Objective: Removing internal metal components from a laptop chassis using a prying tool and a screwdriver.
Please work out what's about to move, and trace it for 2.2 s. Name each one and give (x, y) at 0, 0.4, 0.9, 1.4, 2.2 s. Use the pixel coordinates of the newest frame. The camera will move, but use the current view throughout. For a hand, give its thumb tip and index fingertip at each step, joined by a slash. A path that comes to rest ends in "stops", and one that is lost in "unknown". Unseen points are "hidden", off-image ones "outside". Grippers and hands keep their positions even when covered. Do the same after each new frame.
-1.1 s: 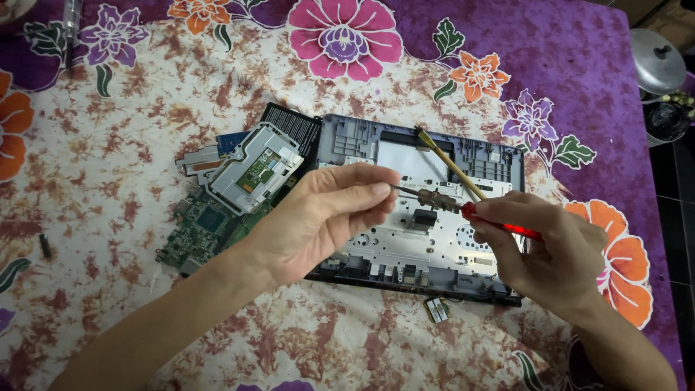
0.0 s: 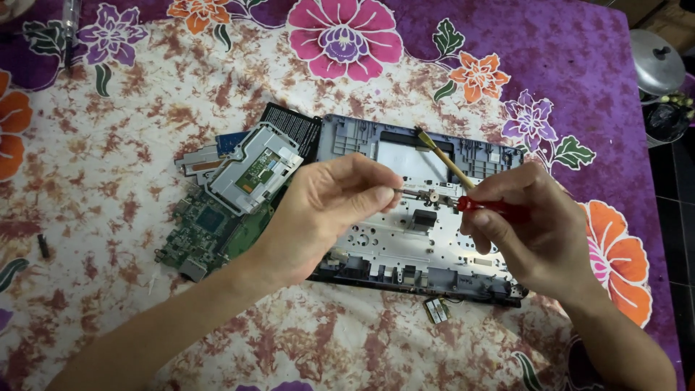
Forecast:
red-handled screwdriver: (465, 204) (471, 211) (470, 189) (350, 173) (328, 180)
left hand: (385, 205)/(394, 187) (394, 199)/(401, 193) (398, 285)/(392, 220) (401, 312)/(387, 226) (400, 313)/(383, 229)
right hand: (478, 216)/(480, 202) (480, 226)/(489, 206) (473, 199)/(484, 183) (345, 186)/(343, 173) (319, 192)/(320, 182)

